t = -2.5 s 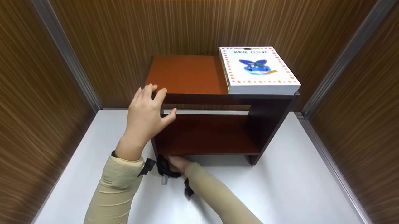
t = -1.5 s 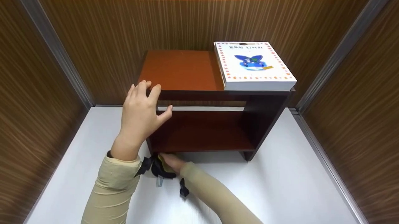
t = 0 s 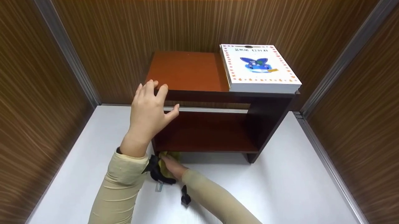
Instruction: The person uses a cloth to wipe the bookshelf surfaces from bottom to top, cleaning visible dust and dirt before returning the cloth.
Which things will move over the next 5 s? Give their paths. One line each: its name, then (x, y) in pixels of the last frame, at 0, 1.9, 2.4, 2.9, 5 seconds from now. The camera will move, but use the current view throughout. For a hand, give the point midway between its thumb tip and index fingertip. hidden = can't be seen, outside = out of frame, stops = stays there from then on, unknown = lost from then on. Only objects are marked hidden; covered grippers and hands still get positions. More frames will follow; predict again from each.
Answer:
green cloth with black trim: (166, 166) (191, 170) (191, 167) (192, 167) (244, 164)
left hand: (175, 95) (174, 94) (212, 170) (209, 176) (255, 156)

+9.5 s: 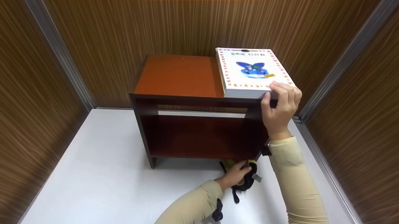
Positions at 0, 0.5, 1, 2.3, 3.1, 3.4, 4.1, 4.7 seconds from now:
green cloth with black trim: (241, 172) (241, 170) (240, 169) (170, 148) (171, 128) (171, 124) (171, 129) (170, 140)
left hand: (252, 161) (253, 160) (251, 158) (187, 154) (185, 127) (184, 123) (184, 130) (183, 142)

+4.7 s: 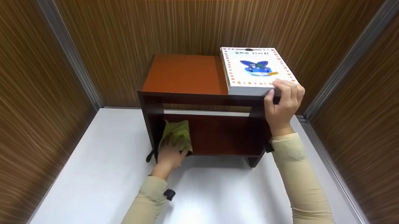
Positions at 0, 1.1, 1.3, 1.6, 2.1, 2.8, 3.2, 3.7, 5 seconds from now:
green cloth with black trim: (176, 138) (183, 128) (183, 126) (183, 125) (184, 132) (189, 135) (192, 136) (196, 126) hidden
left hand: (189, 140) (201, 126) (202, 123) (201, 122) (203, 131) unknown

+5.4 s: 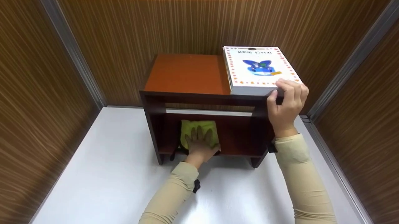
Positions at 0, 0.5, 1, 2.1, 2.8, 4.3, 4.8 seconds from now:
green cloth with black trim: (199, 136) (201, 130) (203, 125) (201, 129) (204, 136) (209, 133) (217, 141)

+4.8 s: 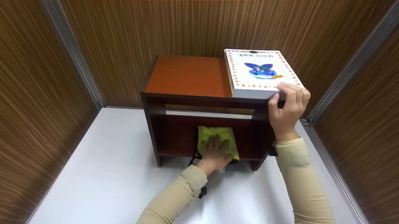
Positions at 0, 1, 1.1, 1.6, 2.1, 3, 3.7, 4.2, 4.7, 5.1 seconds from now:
green cloth with black trim: (217, 144) (219, 125) (218, 124) (219, 127) (221, 132) (226, 140) (239, 139) (238, 133) (237, 133) (240, 142)
left hand: (233, 145) (235, 126) (235, 125) (235, 128) (237, 134) (243, 142) (256, 142) (254, 135) (253, 135) (256, 145)

